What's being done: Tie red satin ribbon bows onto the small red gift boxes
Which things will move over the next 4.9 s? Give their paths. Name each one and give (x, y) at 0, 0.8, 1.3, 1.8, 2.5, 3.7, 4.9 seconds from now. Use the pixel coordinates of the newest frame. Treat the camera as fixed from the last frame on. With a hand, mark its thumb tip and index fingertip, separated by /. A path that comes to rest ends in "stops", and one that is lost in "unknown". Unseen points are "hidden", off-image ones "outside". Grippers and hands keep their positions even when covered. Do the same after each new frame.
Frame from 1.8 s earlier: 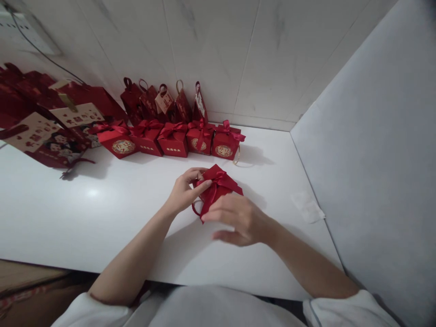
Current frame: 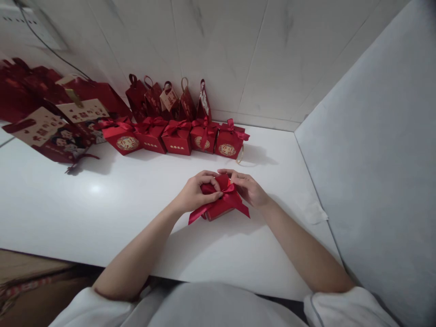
left hand: (222, 195)/(218, 193) (208, 198)/(203, 197) (213, 192)/(202, 199) (207, 185)/(197, 192) (209, 185)/(196, 190) (214, 191)/(214, 191) (202, 192)/(200, 190)
right hand: (233, 178)/(236, 189) (232, 188)/(238, 193) (233, 188)/(238, 198) (232, 186)/(234, 194) (229, 191)/(234, 198) (228, 194)/(228, 201) (230, 194)/(234, 193)

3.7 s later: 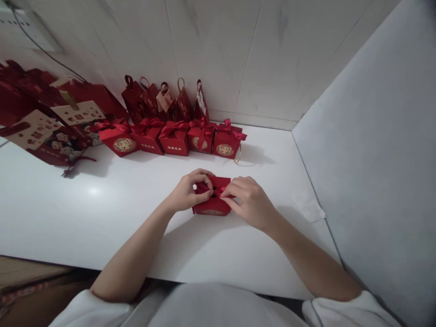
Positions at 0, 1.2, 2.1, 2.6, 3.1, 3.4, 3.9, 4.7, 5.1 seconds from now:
small red gift box with satin ribbon bow: (213, 197) (214, 196) (212, 200) (215, 202) (219, 204) (220, 200) (212, 201) stops
left hand: (212, 192)/(212, 192) (200, 193)/(198, 191) (217, 197)/(197, 195) (215, 200)/(205, 202) (213, 186)/(207, 198) (212, 184)/(212, 193) (208, 177)/(211, 185) (213, 201)/(200, 190) (212, 197)/(208, 197)
right hand: (226, 194)/(226, 201) (228, 194)/(232, 193) (225, 190)/(232, 198) (226, 185)/(231, 192) (230, 193)/(228, 193) (193, 250)/(195, 223) (243, 244)/(223, 237) (241, 242)/(239, 246) (226, 189)/(228, 194)

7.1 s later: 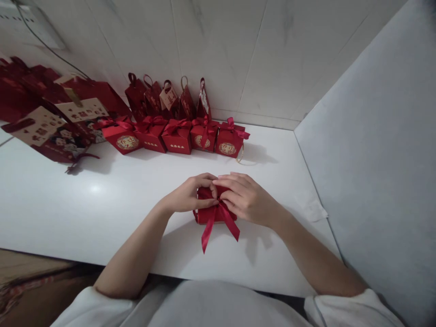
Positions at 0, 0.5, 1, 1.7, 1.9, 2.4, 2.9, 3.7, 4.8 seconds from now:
small red gift box with satin ribbon bow: (216, 203) (217, 204) (217, 204) (218, 204) (218, 203) (219, 193) (219, 195) (221, 201) (222, 200)
left hand: (217, 202)/(216, 200) (209, 197)/(209, 194) (204, 208)/(199, 202) (215, 200)/(194, 201) (212, 194)/(196, 198) (213, 196)/(210, 192) (209, 191)/(210, 194) (207, 197)/(213, 198) (211, 194)/(213, 197)
right hand: (226, 198)/(222, 199) (242, 190)/(236, 190) (233, 205)/(236, 205) (232, 201)/(236, 208) (232, 196)/(237, 204) (231, 190)/(237, 199) (233, 190)/(238, 200) (235, 193)/(240, 202) (237, 192)/(242, 201)

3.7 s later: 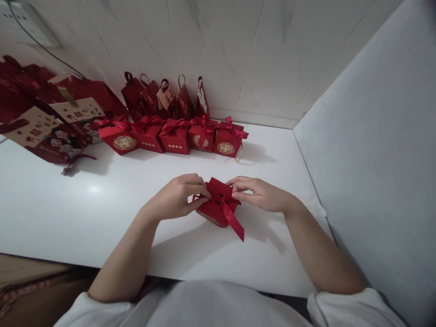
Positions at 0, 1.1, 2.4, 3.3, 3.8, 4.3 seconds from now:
left hand: (205, 198)/(211, 199) (208, 195)/(211, 198) (225, 202)/(219, 202) (210, 192)/(196, 202) (209, 184)/(198, 193) (221, 192)/(220, 192)
right hand: (234, 194)/(238, 203) (235, 193)/(241, 202) (227, 192)/(239, 198) (233, 191)/(243, 193) (236, 182)/(242, 184) (231, 193)/(236, 196)

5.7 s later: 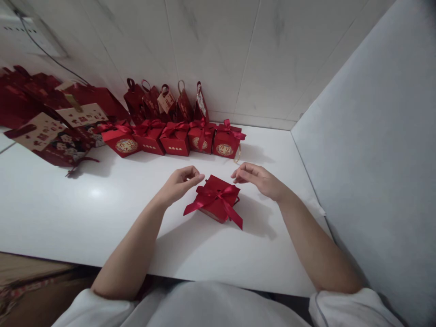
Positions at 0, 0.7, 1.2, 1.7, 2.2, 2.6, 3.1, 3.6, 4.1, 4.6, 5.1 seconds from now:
left hand: (205, 177)/(199, 184) (205, 191)/(198, 193) (212, 195)/(206, 195) (209, 187)/(205, 192) (209, 191)/(203, 194) (211, 191)/(203, 195) (219, 195)/(217, 196) (217, 199)/(216, 198) (216, 198)/(216, 199) (206, 192)/(192, 200) (206, 199)/(192, 205)
right hand: (239, 170)/(238, 178) (234, 188)/(238, 194) (227, 186)/(236, 198) (229, 185)/(229, 184) (230, 195)/(238, 201) (232, 196)/(240, 202) (234, 188)/(234, 192) (231, 206)/(245, 213) (236, 211)/(244, 218) (233, 184)/(244, 197) (229, 190)/(242, 201)

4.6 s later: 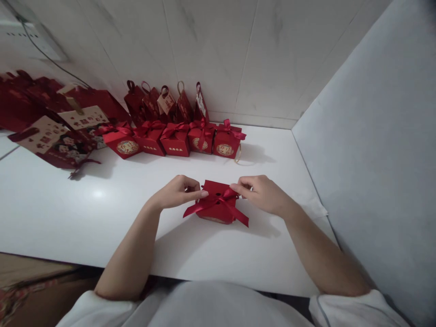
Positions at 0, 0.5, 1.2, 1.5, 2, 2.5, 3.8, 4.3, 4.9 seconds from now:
small red gift box with satin ribbon bow: (217, 203) (218, 203) (219, 202) (220, 201) (221, 203) (220, 204) (211, 176) (208, 168) (207, 169)
left hand: (206, 193)/(193, 201) (206, 200)/(193, 206) (204, 201)/(193, 207) (217, 188)/(212, 191) (223, 201)/(220, 200) (224, 202)/(222, 199) unknown
right hand: (233, 184)/(245, 197) (229, 191)/(242, 202) (234, 192)/(245, 198) (234, 191)/(235, 188) (234, 191)/(238, 196) (232, 186)/(233, 190) (238, 174)/(223, 163) (219, 179)/(221, 163) (218, 180)/(223, 165)

